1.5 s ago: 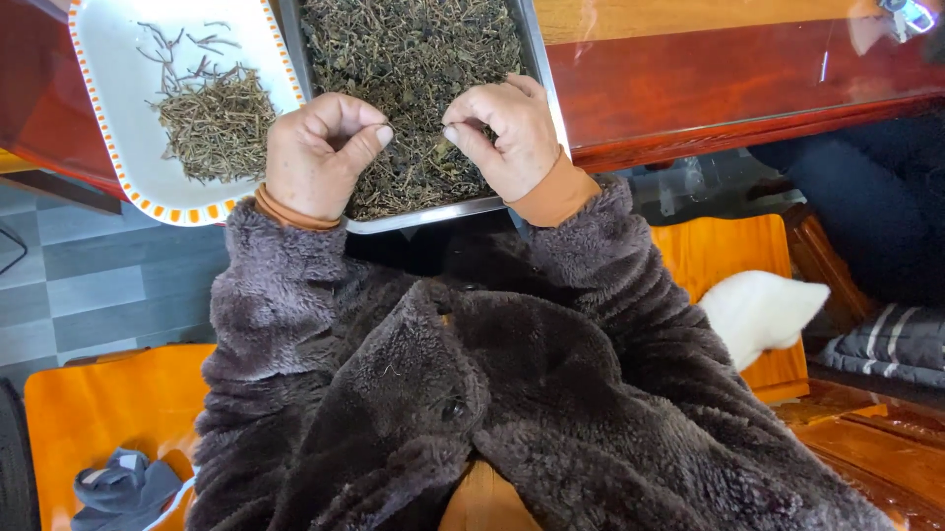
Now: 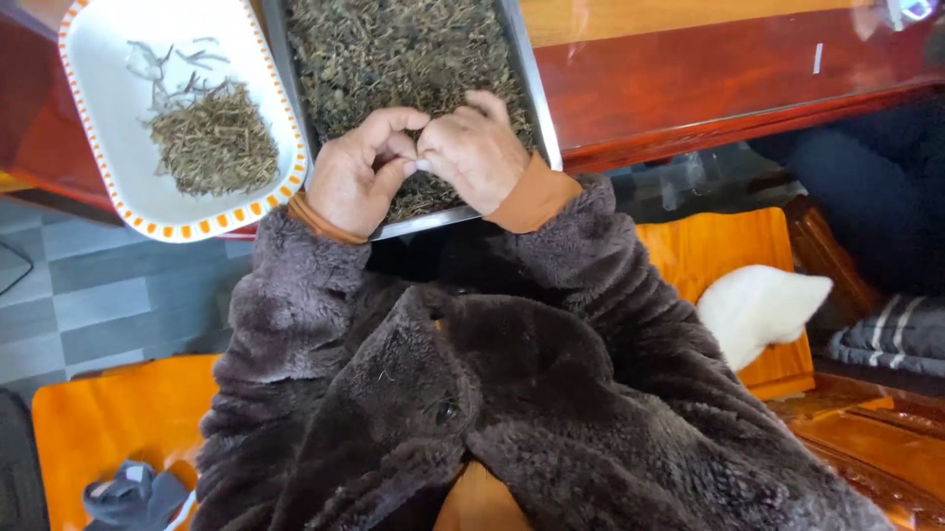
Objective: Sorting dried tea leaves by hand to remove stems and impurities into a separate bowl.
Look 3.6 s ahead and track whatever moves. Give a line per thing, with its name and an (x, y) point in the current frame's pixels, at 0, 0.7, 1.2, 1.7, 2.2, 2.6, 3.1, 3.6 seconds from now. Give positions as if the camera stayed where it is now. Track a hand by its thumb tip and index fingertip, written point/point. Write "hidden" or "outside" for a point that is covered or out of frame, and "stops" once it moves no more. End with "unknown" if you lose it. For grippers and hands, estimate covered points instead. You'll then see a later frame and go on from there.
dried tea stem: (418, 153) (398, 151) (401, 154) hidden hidden hidden hidden hidden
left hand: (414, 161)/(425, 123) (390, 133)/(372, 106) (397, 137)/(379, 116) (251, 99)/(256, 86) (369, 131)/(353, 135) (373, 128)/(368, 132) (385, 144)/(384, 118) (410, 156)/(399, 107)
right hand: (418, 155)/(432, 161) (412, 154)/(420, 144) (410, 157)/(410, 156) (428, 139)/(446, 131) (406, 171)/(411, 148) (429, 152)/(432, 149) (414, 139)/(400, 117) (411, 125)/(416, 141)

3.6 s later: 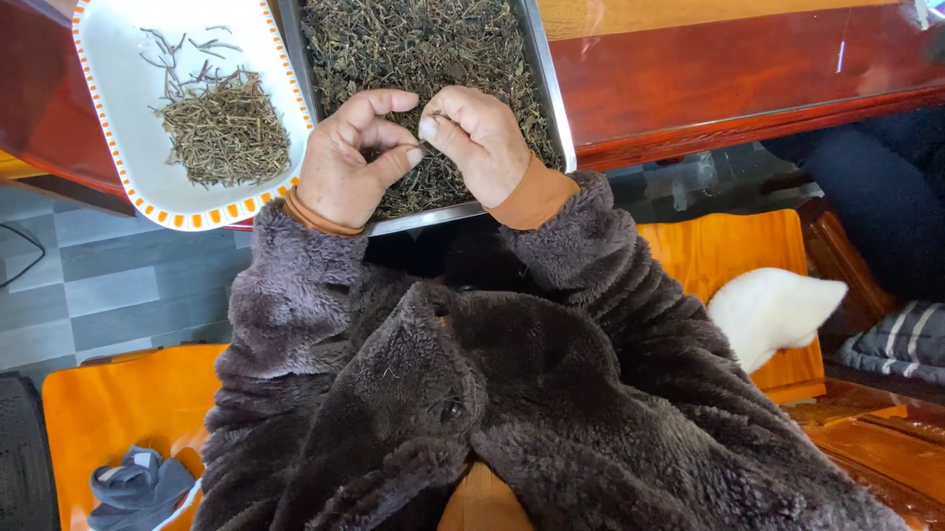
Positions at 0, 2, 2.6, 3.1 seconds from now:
left hand: (421, 149)/(412, 99) (226, 82)/(227, 68) (395, 124)/(404, 156) (415, 150)/(407, 143)
right hand: (423, 117)/(427, 134) (430, 118)/(451, 133) (445, 125)/(448, 127) (442, 137)/(452, 133)

